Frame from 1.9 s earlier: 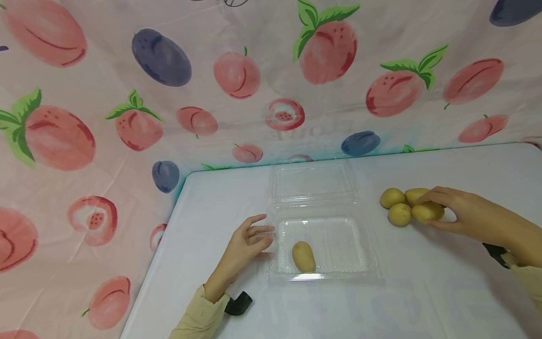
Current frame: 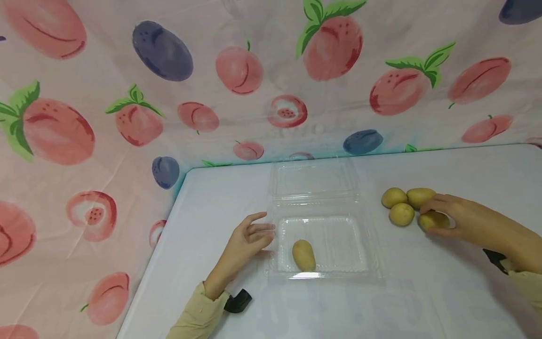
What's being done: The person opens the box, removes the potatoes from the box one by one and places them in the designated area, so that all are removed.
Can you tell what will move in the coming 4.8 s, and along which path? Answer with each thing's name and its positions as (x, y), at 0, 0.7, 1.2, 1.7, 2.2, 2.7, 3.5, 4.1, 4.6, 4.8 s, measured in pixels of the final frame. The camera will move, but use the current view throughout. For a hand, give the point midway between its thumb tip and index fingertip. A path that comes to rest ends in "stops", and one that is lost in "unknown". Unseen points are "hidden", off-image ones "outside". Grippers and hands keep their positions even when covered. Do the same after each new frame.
right hand: (423, 226) (413, 220) (396, 216) (376, 214) (357, 216) (341, 223) (322, 232) (314, 241) (309, 249) (305, 252)

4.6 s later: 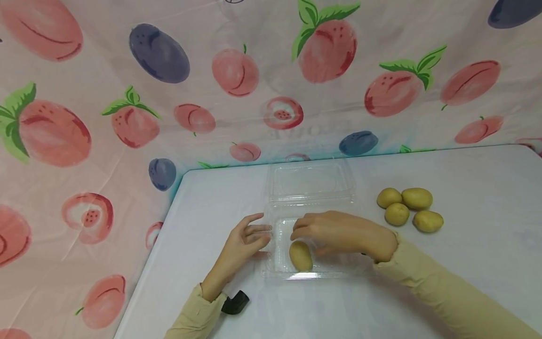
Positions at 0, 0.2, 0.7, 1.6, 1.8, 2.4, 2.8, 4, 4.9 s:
yellow oblong potato: (301, 256) (301, 256) (300, 257) (296, 257) (296, 256) (300, 249) (306, 239) (334, 224) (354, 211)
right hand: (306, 249) (302, 253) (301, 258) (295, 261) (297, 260) (299, 251) (304, 243) (331, 228) (350, 216)

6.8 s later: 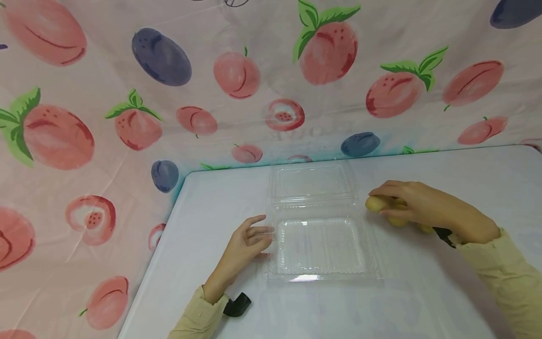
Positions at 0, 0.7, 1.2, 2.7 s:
yellow oblong potato: (379, 203) (379, 207) (374, 212) (372, 213)

